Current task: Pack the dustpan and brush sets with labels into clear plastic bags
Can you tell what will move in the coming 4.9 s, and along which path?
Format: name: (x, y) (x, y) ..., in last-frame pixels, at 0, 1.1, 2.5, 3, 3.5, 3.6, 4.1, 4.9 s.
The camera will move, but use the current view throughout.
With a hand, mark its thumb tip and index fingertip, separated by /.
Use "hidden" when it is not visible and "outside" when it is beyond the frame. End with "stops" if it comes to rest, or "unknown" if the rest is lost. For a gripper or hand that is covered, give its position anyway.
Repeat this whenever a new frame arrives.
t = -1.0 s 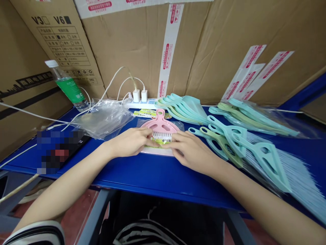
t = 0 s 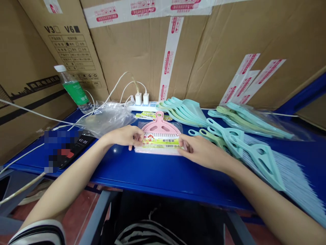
bagged pink dustpan and brush set: (160, 136) hidden hidden hidden (273, 117) stops
teal dustpan: (191, 110) (191, 110) (191, 110) (191, 110) (191, 110) (191, 110) (195, 109) (183, 104)
teal hand brush: (271, 168) (271, 168) (271, 168) (271, 168) (271, 168) (271, 168) (272, 163) (275, 156)
left hand: (144, 146)/(136, 146) (157, 168)/(148, 160) (160, 159)/(160, 163) (161, 158)/(161, 162) (168, 157)/(157, 158) (173, 153)/(164, 155) (193, 116)/(193, 117) (181, 111)/(174, 116)

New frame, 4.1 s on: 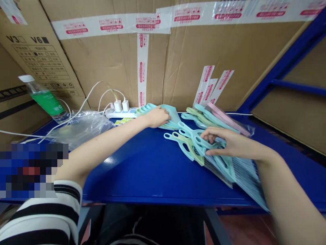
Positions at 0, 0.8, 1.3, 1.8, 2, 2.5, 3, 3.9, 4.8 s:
teal dustpan: (171, 114) (158, 111) (138, 142) (147, 166) (145, 163) (146, 160) (145, 157) stops
teal hand brush: (227, 160) (229, 153) (218, 147) (156, 148) (151, 152) (147, 156) stops
teal hand brush: (203, 143) (203, 143) (203, 143) (203, 143) (203, 143) (203, 143) (214, 143) (211, 146) (209, 140)
left hand: (167, 122)/(168, 122) (152, 119)/(148, 123) (126, 155)/(125, 159) (134, 174)/(136, 167) (117, 138)/(120, 142) (122, 146)/(120, 152) (122, 146)/(122, 152) (122, 146)/(121, 154) (123, 147)/(118, 154)
right hand: (202, 154)/(202, 143) (201, 143)/(199, 139) (189, 135)/(184, 132) (130, 148)/(122, 146) (126, 151)/(120, 147) (146, 138)/(144, 132) (192, 124)/(204, 131) (188, 135)/(183, 129) (175, 139)/(169, 134)

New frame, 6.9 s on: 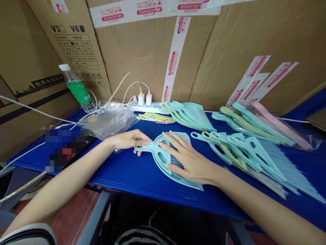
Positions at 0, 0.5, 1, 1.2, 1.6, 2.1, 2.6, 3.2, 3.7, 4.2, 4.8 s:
teal dustpan: (172, 159) (164, 156) (165, 155) (165, 155) (165, 155) (165, 155) (165, 155) (165, 155) (165, 155) (162, 153) (162, 152)
teal hand brush: (171, 157) (161, 154) (160, 152) (160, 152) (160, 152) (160, 152) (160, 152) (160, 152) (160, 152) (161, 148) (162, 148)
yellow-green paper label: hidden hidden (157, 116) (158, 116) (166, 120) (174, 151) (178, 158) (176, 157) (177, 157) (176, 144) (176, 146)
left hand: (154, 148)/(158, 150) (142, 144)/(147, 147) (167, 126)/(167, 123) (168, 124)/(168, 124) (166, 122)/(172, 126) (172, 166)/(177, 171) (175, 178)/(176, 178) (163, 145)/(156, 148) (118, 121)/(116, 122) (124, 128)/(122, 125) (114, 121)/(116, 117)
right hand: (163, 166)/(155, 143) (168, 162)/(163, 138) (166, 158)/(164, 139) (168, 153)/(168, 141) (182, 142)/(174, 142) (181, 141)/(174, 137) (176, 147)/(172, 142) (179, 142)/(175, 137) (176, 145)/(169, 138) (158, 187)/(153, 173) (161, 177)/(153, 174)

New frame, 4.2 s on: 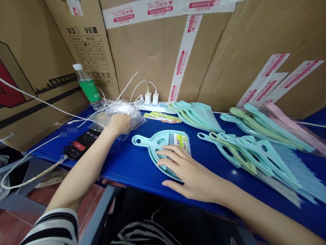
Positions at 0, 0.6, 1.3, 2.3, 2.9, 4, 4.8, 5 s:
teal dustpan: (167, 151) (168, 150) (174, 145) (175, 143) (177, 142) (175, 140) (170, 141) (171, 141)
teal hand brush: (166, 147) (167, 146) (173, 142) (174, 140) (177, 139) (175, 136) (170, 138) (170, 138)
yellow-green paper label: (181, 143) (181, 144) (191, 143) (191, 142) (194, 140) (190, 136) (185, 138) (184, 138)
clear plastic bag: (124, 121) (125, 119) (136, 139) (131, 141) (141, 139) (146, 138) stops
left hand: (130, 125)/(129, 123) (121, 118)/(123, 115) (139, 129)/(143, 128) (118, 124)/(115, 130) (131, 129)/(131, 126) (141, 134)/(140, 125) (140, 132)/(133, 125) (141, 130)/(134, 123)
right hand: (162, 183)/(157, 170) (165, 174)/(158, 171) (171, 165)/(162, 164) (171, 165)/(162, 164) (175, 164)/(170, 166) (172, 159)/(167, 159) (168, 161)/(164, 154) (166, 159)/(162, 152)

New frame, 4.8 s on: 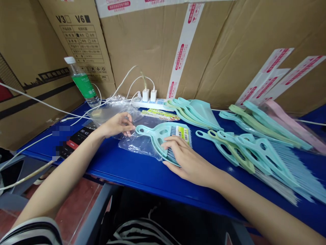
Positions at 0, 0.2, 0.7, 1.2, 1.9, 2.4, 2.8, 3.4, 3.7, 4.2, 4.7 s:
teal dustpan: (168, 140) (168, 139) (166, 140) (157, 138) (155, 137) (155, 137) (147, 136) (149, 137) stops
teal hand brush: (168, 136) (168, 136) (165, 139) (156, 137) (154, 136) (154, 137) (146, 135) (148, 136) stops
yellow-green paper label: (183, 136) (183, 136) (178, 144) (169, 141) (167, 141) (167, 141) (165, 141) (163, 140) (162, 137) (162, 136) (160, 140)
left hand: (137, 130)/(130, 123) (138, 128)/(131, 120) (136, 130)/(132, 121) (130, 129)/(130, 123) (128, 129)/(129, 124) (127, 126)/(128, 122) (116, 124)/(122, 120) (117, 124)/(126, 120) stops
right hand: (166, 160)/(162, 153) (164, 158)/(160, 151) (179, 137)/(177, 131) (187, 142)/(187, 148) (179, 171)/(169, 171) (179, 174)/(169, 173) (182, 176)/(168, 171) (167, 157)/(161, 145) (163, 154)/(159, 142) (162, 153)/(157, 141) (170, 147)/(161, 140)

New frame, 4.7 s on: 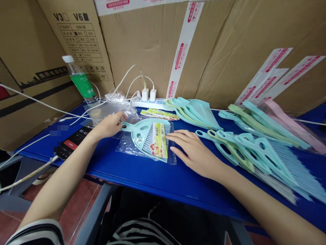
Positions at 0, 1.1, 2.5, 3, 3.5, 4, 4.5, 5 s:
teal dustpan: (149, 137) (149, 138) (150, 139) (152, 140) (156, 141) (160, 141) (162, 138) (162, 137)
teal hand brush: (148, 136) (147, 136) (147, 136) (150, 137) (154, 138) (158, 137) (162, 134) (162, 133)
yellow-green paper label: (159, 140) (157, 140) (158, 140) (159, 143) (161, 145) (161, 148) (162, 144) (164, 143)
clear plastic bag: (147, 140) (148, 140) (153, 142) (156, 146) (160, 148) (164, 151) stops
left hand: (117, 125)/(126, 120) (116, 124)/(125, 119) (117, 122)/(125, 122) (136, 126)/(138, 130) (142, 158)/(149, 153) (141, 148)/(145, 155) (139, 132)/(146, 142) (149, 164)/(154, 156)
right hand: (169, 147)/(161, 139) (172, 150)/(166, 142) (171, 159)/(168, 142) (175, 153)/(174, 149) (183, 138)/(173, 128) (190, 142)/(184, 144) (193, 152)/(192, 157) (187, 153)/(186, 151)

